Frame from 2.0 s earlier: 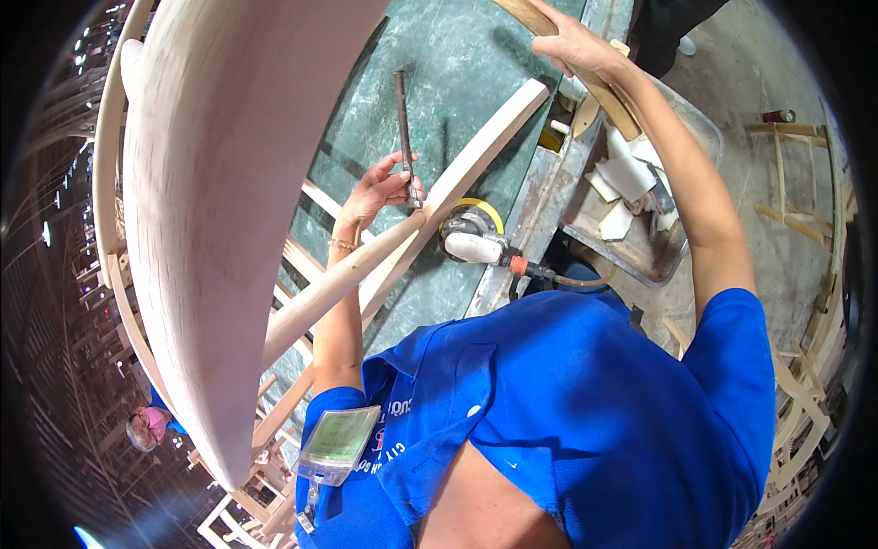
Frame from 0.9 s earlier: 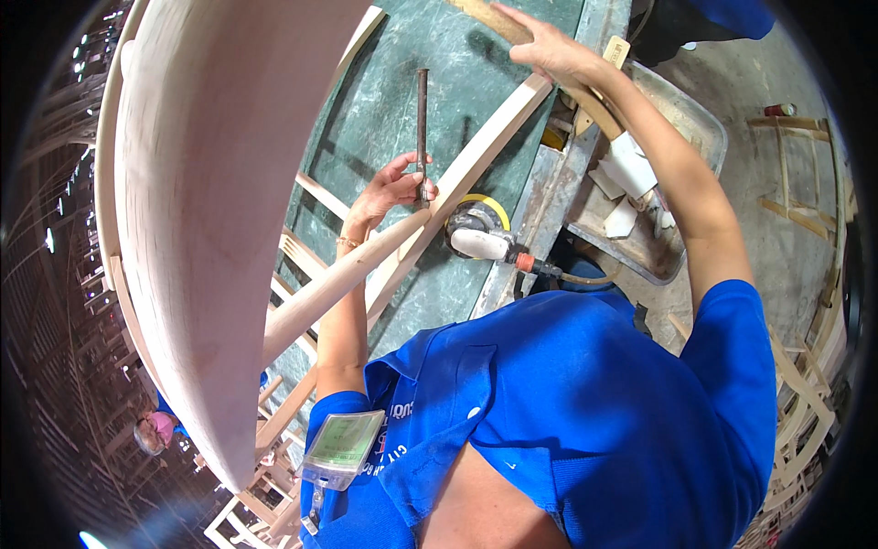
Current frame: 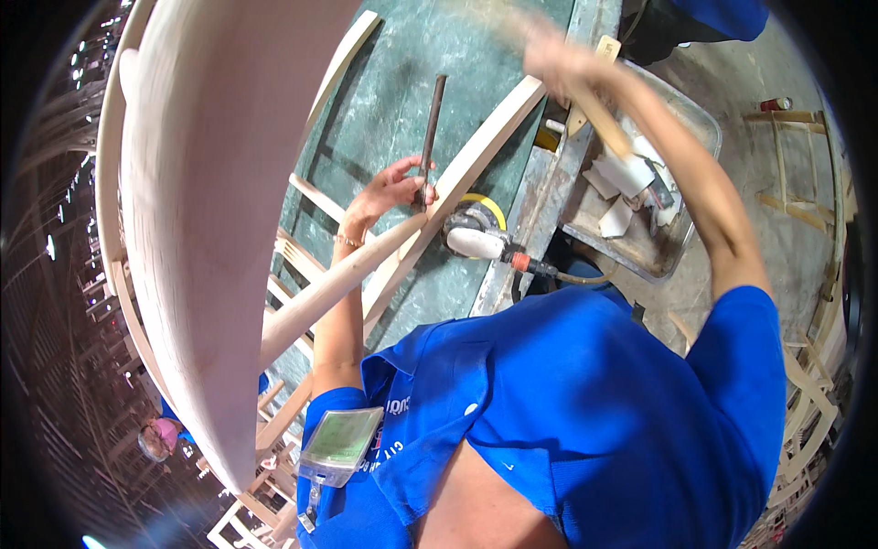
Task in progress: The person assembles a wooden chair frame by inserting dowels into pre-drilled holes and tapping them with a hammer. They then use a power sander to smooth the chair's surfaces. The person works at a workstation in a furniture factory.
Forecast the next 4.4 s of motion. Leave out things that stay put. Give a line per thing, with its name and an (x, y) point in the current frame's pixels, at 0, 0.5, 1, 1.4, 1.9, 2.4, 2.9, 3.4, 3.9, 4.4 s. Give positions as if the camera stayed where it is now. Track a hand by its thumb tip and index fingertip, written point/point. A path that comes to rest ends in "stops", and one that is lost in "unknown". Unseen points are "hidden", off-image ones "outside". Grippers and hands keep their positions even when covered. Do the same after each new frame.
dark metal chisel: (431, 140) (350, 127) (424, 162) (403, 112) (437, 125) (380, 141) (415, 132) (439, 58) (382, 149) (405, 129)
curved brown wooden striking stick: (562, 69) (629, 99) (656, 192) stops
left hand: (425, 180)/(435, 169) (371, 163)/(379, 147) (431, 212)/(411, 197) (398, 148)/(400, 171) (347, 179)/(341, 169) (375, 210)/(352, 194) (376, 211)/(358, 193) (374, 207)/(345, 186) (373, 202)/(329, 195) (373, 194)/(328, 190)
right hand: (535, 64)/(508, 19) (614, 105)/(624, 55) (648, 203)/(666, 168) (546, 140)/(540, 120) (395, 72)/(416, 121) (338, 139)/(370, 173) (377, 88)/(388, 122) (396, 39)/(417, 65) (353, 159)/(376, 181) (364, 125)/(390, 114)

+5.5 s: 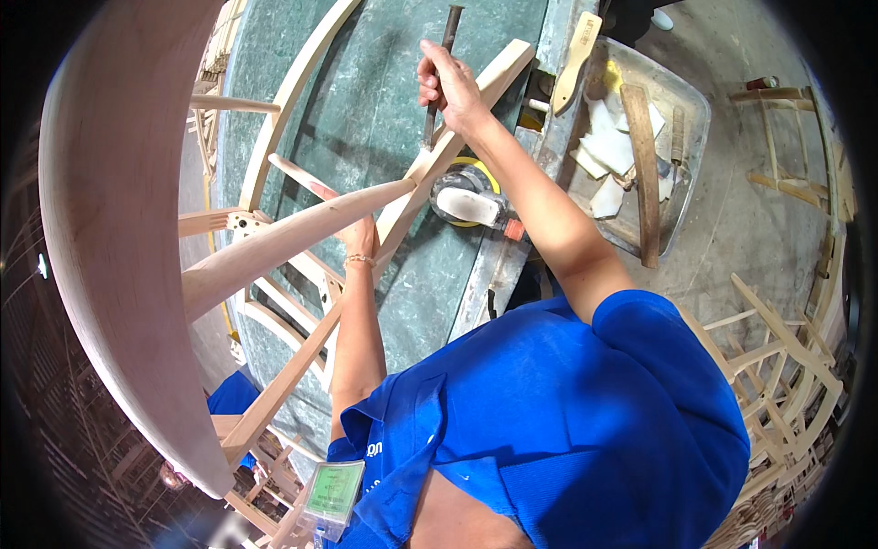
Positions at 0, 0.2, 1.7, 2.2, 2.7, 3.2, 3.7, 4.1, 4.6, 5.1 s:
dark metal chisel: (440, 78) (454, 88) (396, 94) (414, 95) (423, 96) (421, 104) (427, 101) (304, 100) (466, 65) (479, 181)
curved brown wooden striking stick: (645, 172) (645, 172) (647, 169) (634, 132) (572, 68) (536, 73) (592, 59) (651, 151) (645, 167) (645, 167)
left hand: (357, 190)/(312, 185) (356, 190)/(310, 187) (396, 113)/(403, 89) (411, 112)/(424, 95) (416, 109)/(432, 96) (415, 113)/(429, 98) (416, 118)/(429, 103) (307, 110)/(309, 87) (386, 90)/(406, 79) (381, 160)/(372, 140)
right hand: (432, 39)/(427, 69) (453, 34)/(453, 67) (633, 184)/(654, 171) (620, 150)/(620, 124) (534, 66)/(531, 19) (549, 56)/(525, 14) (576, 86)/(557, 16) (638, 174)/(655, 134) (454, 38)/(429, 46) (487, 210)/(490, 169)

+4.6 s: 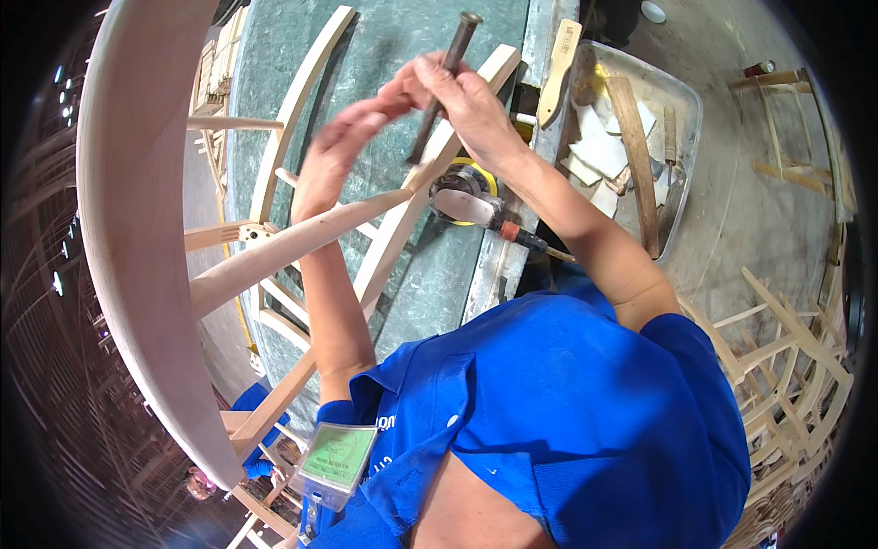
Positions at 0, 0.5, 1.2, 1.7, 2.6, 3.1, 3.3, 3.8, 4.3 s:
dark metal chisel: (442, 91) (479, 188) (470, 245) (373, 227) (388, 223) hidden hidden hidden hidden
yellow-rimmed power sander: (465, 199) (465, 197) (439, 286) stops
pale wooden chair frame: (257, 262) (260, 277) (277, 356) (301, 346) stops
left hand: (372, 120)/(391, 106) (366, 190)/(360, 169) (337, 276)/(339, 274) (346, 268)/(341, 267) (353, 269)/(346, 269) (358, 270)/(351, 272) (356, 268)/(351, 272) (357, 270)/(353, 271) (352, 264)/(347, 267)
right hand: (426, 67)/(407, 74) (482, 221)/(484, 181) (461, 265)/(467, 258) (326, 224)/(352, 244) (346, 173)/(368, 199) (315, 267)/(343, 272) (322, 211)/(347, 226) (324, 221)/(352, 238) (320, 249)/(341, 248)

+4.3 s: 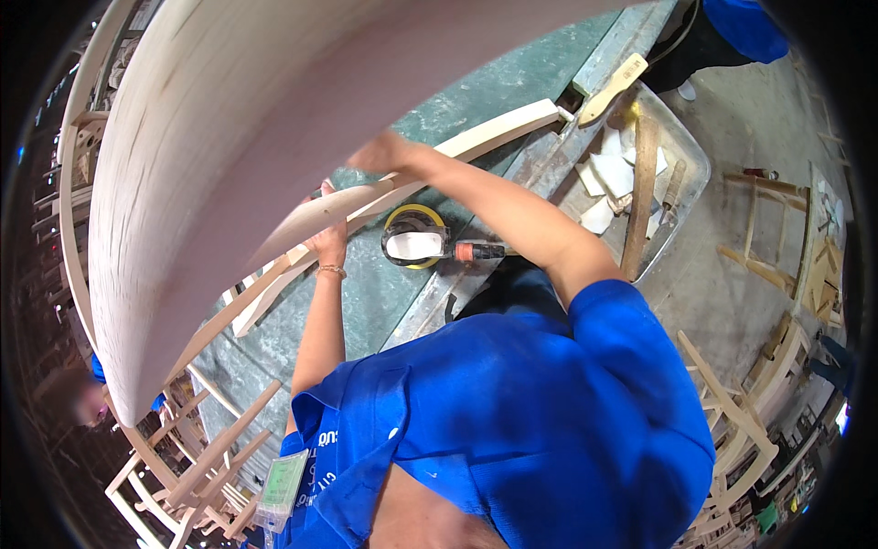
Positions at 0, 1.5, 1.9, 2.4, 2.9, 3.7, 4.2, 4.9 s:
dark metal chisel: hidden (415, 175) (400, 133) (364, 140) (434, 84) (618, 214) stops
wooden-handled chisel: (672, 192) (672, 192) (672, 192) (672, 192) (672, 192) (608, 123) (511, 52) (367, 102)
left hand: (332, 186)/(322, 189) (331, 180)/(323, 182) (332, 177)/(324, 180) (339, 178)/(327, 178) (338, 184)/(325, 177) (328, 174)/(320, 186) (388, 82)/(407, 73) (387, 112)/(372, 98)
right hand: (323, 143)/(341, 155) (423, 184)/(403, 174) (370, 102)/(360, 114) (334, 129)/(331, 141) (408, 82)/(397, 89) (671, 195)/(673, 194) (512, 89)/(516, 63) (633, 192)/(655, 186)

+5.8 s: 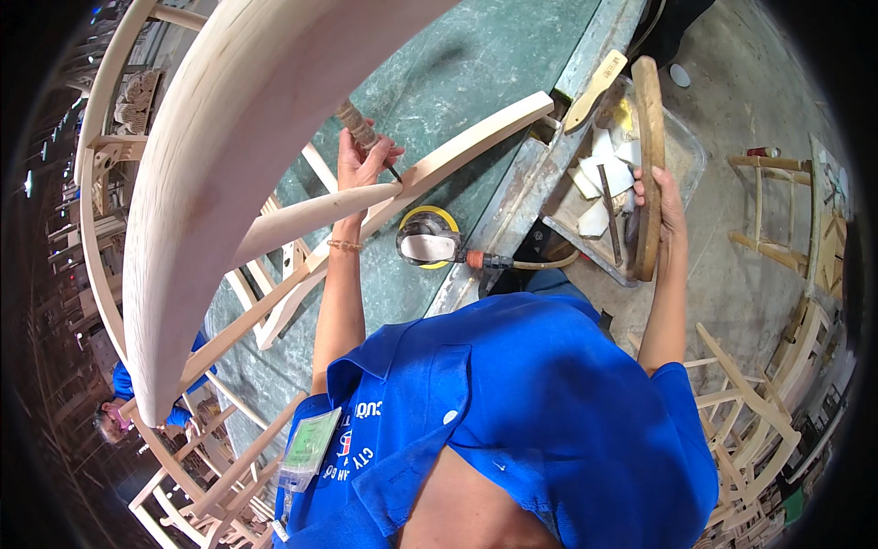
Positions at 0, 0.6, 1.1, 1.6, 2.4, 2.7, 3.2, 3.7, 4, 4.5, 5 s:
curved brown wooden striking stick: (652, 167) (591, 115) (562, 100) (503, 80) (568, 53) (595, 48) (618, 50) (467, 89) (576, 63) (572, 76) (599, 75)
wooden-handled chisel: (364, 133) (365, 130) (367, 131) (368, 130) (371, 129) (371, 128) (369, 121) (381, 119) (374, 119) stops
left hand: (387, 137)/(370, 122) (389, 136)/(374, 121) (389, 135)/(374, 120) (389, 135)/(376, 120) (390, 134)/(377, 119) (391, 133)/(378, 118) (393, 130)/(379, 116) (400, 130)/(391, 115) stops
right hand: (650, 167)/(643, 161) (579, 152)/(585, 91) (553, 129)/(542, 63) (482, 80)/(445, 34) (538, 48)/outside (545, 9)/outside outside (475, 86)/(431, 29) (534, 39)/outside (542, 75)/outside (557, 50)/outside

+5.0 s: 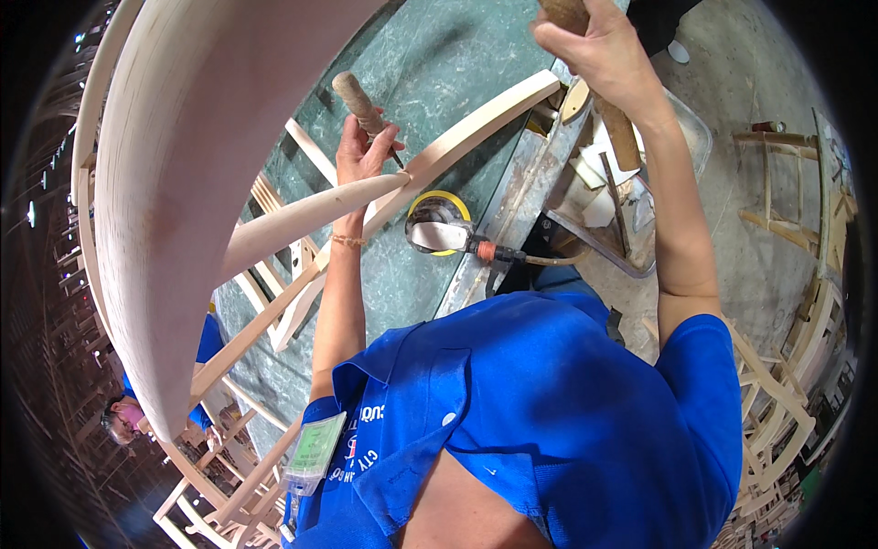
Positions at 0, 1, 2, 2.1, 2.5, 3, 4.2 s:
curved brown wooden striking stick: (593, 58) (619, 71) (606, 85) (501, 58) (590, 107) (531, 178) (634, 169)
wooden-handled chisel: (368, 117) (373, 114) (377, 108) (383, 108) (439, 158) (506, 225) hidden
left hand: (394, 127)/(381, 112) (400, 126)/(390, 112) (402, 121)/(395, 105) (404, 122)/(398, 105) (301, 178)/(306, 171) (516, 236)/(516, 226) (458, 184)/(412, 149)
right hand: (547, 35)/outside (575, 21)/outside (551, 3)/outside (514, 86)/(484, 24) (580, 145)/(568, 122) (545, 227)/(513, 212) (620, 169)/(621, 164)

